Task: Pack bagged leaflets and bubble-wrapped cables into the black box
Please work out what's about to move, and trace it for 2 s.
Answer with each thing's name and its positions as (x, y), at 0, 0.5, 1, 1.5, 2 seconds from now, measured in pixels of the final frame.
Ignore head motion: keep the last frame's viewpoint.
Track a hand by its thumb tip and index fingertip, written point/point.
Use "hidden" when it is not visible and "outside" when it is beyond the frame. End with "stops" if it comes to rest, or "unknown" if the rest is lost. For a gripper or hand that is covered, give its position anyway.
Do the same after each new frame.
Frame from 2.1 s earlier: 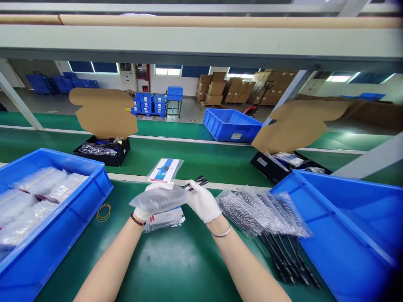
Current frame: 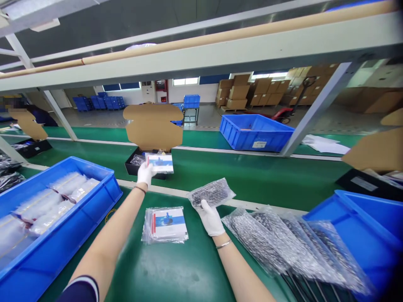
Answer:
bagged blue and white leaflet: (160, 163) (166, 156) stops
bubble-wrapped black cables: (211, 194) (211, 192) (193, 183) hidden hidden
left hand: (153, 164)/(154, 162) (151, 157)/(145, 156) (166, 177)/(155, 169) (172, 178)/(166, 174) unknown
right hand: (202, 200)/(201, 195) (205, 196)/(198, 198) (190, 190)/(187, 192) (154, 157)/(157, 155) (162, 166)/(167, 163)

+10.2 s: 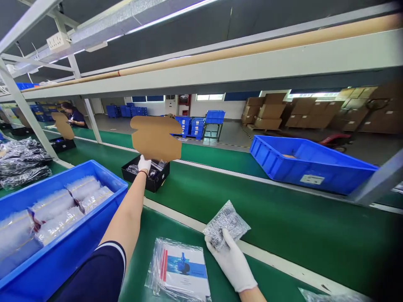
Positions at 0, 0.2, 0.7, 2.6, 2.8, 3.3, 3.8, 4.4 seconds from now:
bagged blue and white leaflet: (181, 268) (181, 268) (181, 268) (181, 268) (178, 270) (203, 251) (210, 269) (205, 287)
bubble-wrapped black cables: hidden hidden hidden outside outside outside outside (201, 242)
left hand: (151, 156)/(146, 154) (161, 167)/(159, 168) (180, 187)/(176, 189) (193, 201)/(190, 194) (195, 209)/(192, 194) (196, 250)/(204, 246) (208, 262)/(214, 258) (199, 236)/(208, 235)
right hand: (222, 229)/(219, 225) (221, 228)/(218, 225) (229, 228)/(220, 231) (178, 190)/(180, 189) (181, 256)/(201, 234) (223, 257)/(220, 255) outside (212, 267)/(209, 240)

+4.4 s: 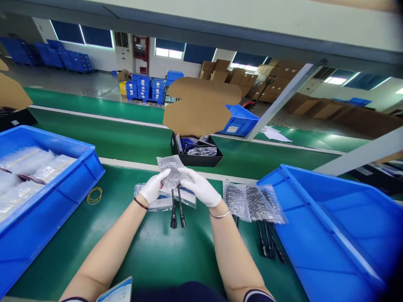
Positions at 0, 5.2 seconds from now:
bagged blue and white leaflet: (176, 194) (170, 166)
left hand: (171, 170)/(176, 169) (161, 166)/(163, 172)

